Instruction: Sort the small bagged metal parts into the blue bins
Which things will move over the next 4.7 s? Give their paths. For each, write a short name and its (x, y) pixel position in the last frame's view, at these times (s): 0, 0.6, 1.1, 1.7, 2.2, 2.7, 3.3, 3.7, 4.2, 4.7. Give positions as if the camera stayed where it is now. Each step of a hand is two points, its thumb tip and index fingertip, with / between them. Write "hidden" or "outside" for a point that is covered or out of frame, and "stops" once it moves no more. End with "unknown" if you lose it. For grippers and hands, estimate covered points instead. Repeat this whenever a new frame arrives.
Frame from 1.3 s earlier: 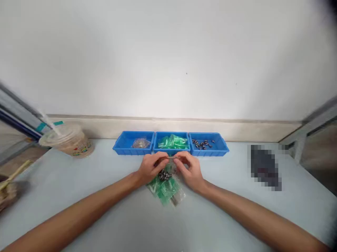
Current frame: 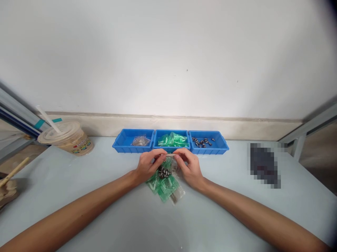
small clear bag of metal pins: (170, 155) (170, 158) (170, 156) (170, 154) (171, 154) (171, 155) (169, 151) (150, 128) (145, 140) (143, 140)
left hand: (164, 156)/(167, 154) (161, 157)/(167, 157) (165, 158)/(166, 159) (167, 156)/(169, 152) (168, 156)/(168, 151) (165, 155)/(166, 154) (168, 155)/(168, 147) (151, 130)/(151, 124) (146, 139)/(146, 135) (161, 151)/(163, 149)

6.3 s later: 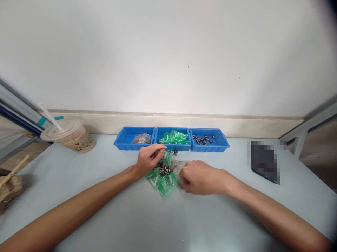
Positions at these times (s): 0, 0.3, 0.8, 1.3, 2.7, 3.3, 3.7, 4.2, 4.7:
small clear bag of metal pins: (179, 168) (170, 145) (170, 150) (170, 153) stops
left hand: (163, 150)/(166, 150) (164, 148)/(165, 137) (167, 155)/(167, 155) (168, 155)/(170, 155) (168, 154)/(166, 159) (169, 155)/(169, 155) stops
right hand: (187, 183)/(195, 187) (175, 150)/(177, 156) (176, 152)/(175, 155) (174, 155)/(172, 154) (174, 154)/(175, 159) (173, 153)/(173, 155) (173, 155)/(173, 157) (173, 155)/(174, 159) (174, 156)/(177, 161)

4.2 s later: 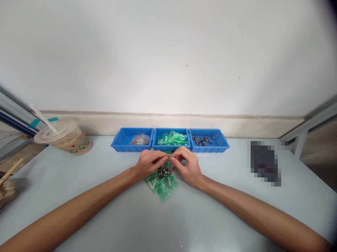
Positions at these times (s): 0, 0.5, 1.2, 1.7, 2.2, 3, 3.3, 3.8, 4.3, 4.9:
small clear bag of metal pins: (169, 155) (169, 156) (169, 155) (169, 155) (169, 156) (169, 155) (169, 155) (162, 152) (143, 136) (141, 139)
left hand: (167, 158)/(166, 159) (167, 158)/(167, 158) (165, 157)/(167, 158) (164, 156)/(167, 155) (166, 156)/(167, 158) (164, 154)/(167, 155) (162, 155)/(166, 153) (157, 149)/(161, 150) (141, 132)/(144, 129) (159, 150)/(161, 150)
right hand: (172, 157)/(173, 161) (172, 158)/(175, 163) (173, 157)/(171, 158) (173, 158)/(171, 157) (173, 157)/(171, 157) (176, 155)/(173, 155) (176, 155)/(172, 155) (177, 157)/(171, 156) (177, 157)/(171, 157) (172, 165)/(169, 168)

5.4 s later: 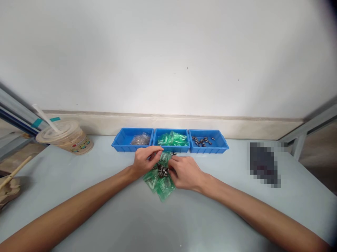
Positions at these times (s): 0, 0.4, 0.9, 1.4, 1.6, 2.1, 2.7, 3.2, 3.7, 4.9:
left hand: (160, 151)/(163, 151) (164, 154)/(168, 150) (167, 158)/(169, 154) (167, 159)/(167, 155) (166, 159)/(167, 156) (168, 161)/(168, 155) (166, 158)/(168, 155) (163, 156)/(170, 151) (163, 158)/(165, 156) (162, 155)/(167, 154)
right hand: (171, 170)/(172, 171) (174, 154)/(171, 158) (173, 155)/(170, 160) (173, 158)/(171, 153) (171, 160)/(169, 157) (171, 158)/(170, 160) (173, 156)/(169, 161) (174, 157)/(171, 161) (169, 160)/(168, 158) (174, 158)/(170, 158)

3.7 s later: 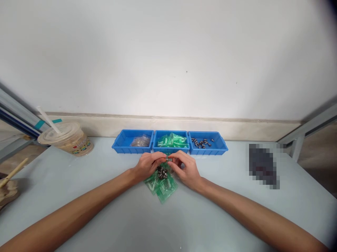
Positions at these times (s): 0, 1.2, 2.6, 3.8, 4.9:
left hand: (163, 159)/(165, 157) (162, 156)/(167, 155) (165, 158)/(162, 159) (170, 166)/(164, 160) (167, 159)/(168, 155)

